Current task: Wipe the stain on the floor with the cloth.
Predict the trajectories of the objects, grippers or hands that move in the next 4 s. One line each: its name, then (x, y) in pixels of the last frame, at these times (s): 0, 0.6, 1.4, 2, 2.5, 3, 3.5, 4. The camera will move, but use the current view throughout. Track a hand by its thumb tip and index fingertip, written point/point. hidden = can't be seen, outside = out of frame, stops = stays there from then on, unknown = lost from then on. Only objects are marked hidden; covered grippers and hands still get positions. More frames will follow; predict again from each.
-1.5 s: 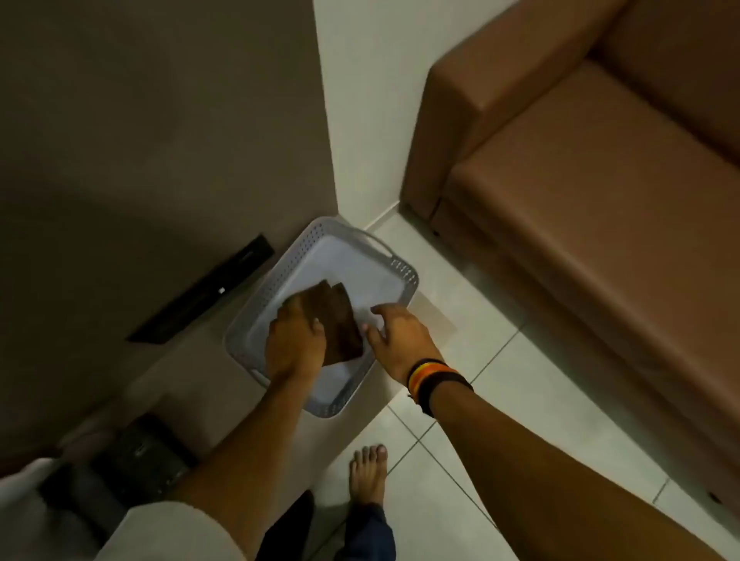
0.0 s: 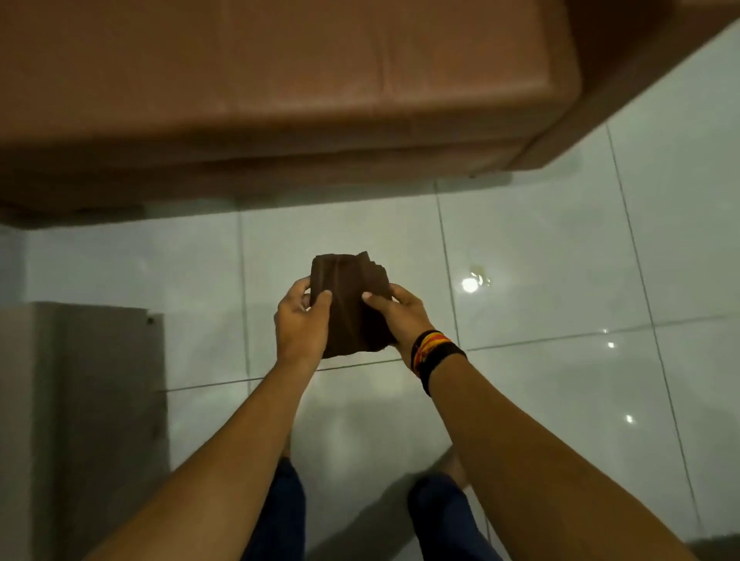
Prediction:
folded dark brown cloth: (349, 304) (463, 320) (467, 313) (494, 302) (486, 293) (465, 307) (464, 343) (422, 317)
left hand: (324, 286)/(319, 276) (447, 307)/(442, 285) (432, 291)/(426, 245) (418, 304)/(422, 245) (418, 304)/(422, 245) (415, 305)/(424, 247) (415, 321)/(401, 265) (398, 344)/(387, 282)
right hand: (364, 296)/(367, 289) (470, 335)/(483, 333) (454, 302)/(471, 292) (484, 291)/(501, 284) (472, 286)/(484, 271) (447, 302)/(455, 285) (449, 334)/(463, 319) (405, 313)/(414, 293)

